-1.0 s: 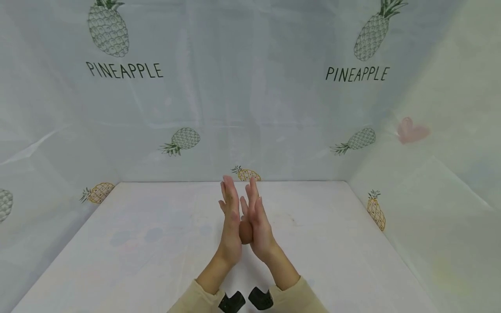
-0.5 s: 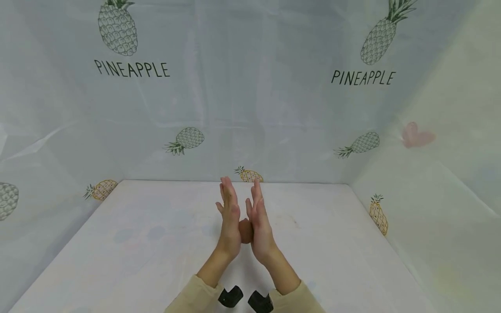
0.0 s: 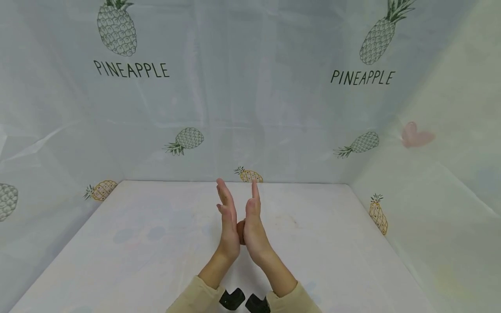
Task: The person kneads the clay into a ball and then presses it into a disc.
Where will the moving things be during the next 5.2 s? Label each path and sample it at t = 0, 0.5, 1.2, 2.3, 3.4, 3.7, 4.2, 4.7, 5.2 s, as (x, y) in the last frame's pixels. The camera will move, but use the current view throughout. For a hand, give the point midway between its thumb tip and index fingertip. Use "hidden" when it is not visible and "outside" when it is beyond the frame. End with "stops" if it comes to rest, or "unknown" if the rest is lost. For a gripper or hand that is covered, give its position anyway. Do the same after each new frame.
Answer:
left hand: (221, 193) (223, 193) (225, 190) (228, 203) (234, 220) stops
right hand: (255, 192) (255, 192) (263, 187) (280, 182) unknown

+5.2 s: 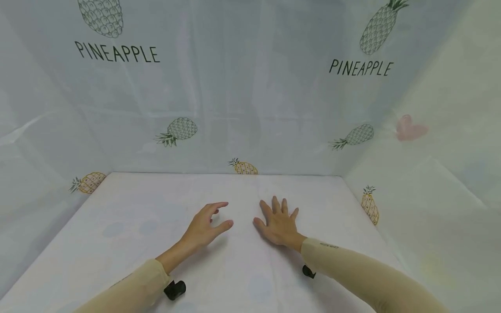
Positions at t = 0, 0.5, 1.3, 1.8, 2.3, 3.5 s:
left hand: (230, 215) (230, 213) (229, 207) (227, 205) (224, 207) (213, 205)
right hand: (259, 212) (258, 213) (257, 210) (255, 210) (258, 210) (268, 206)

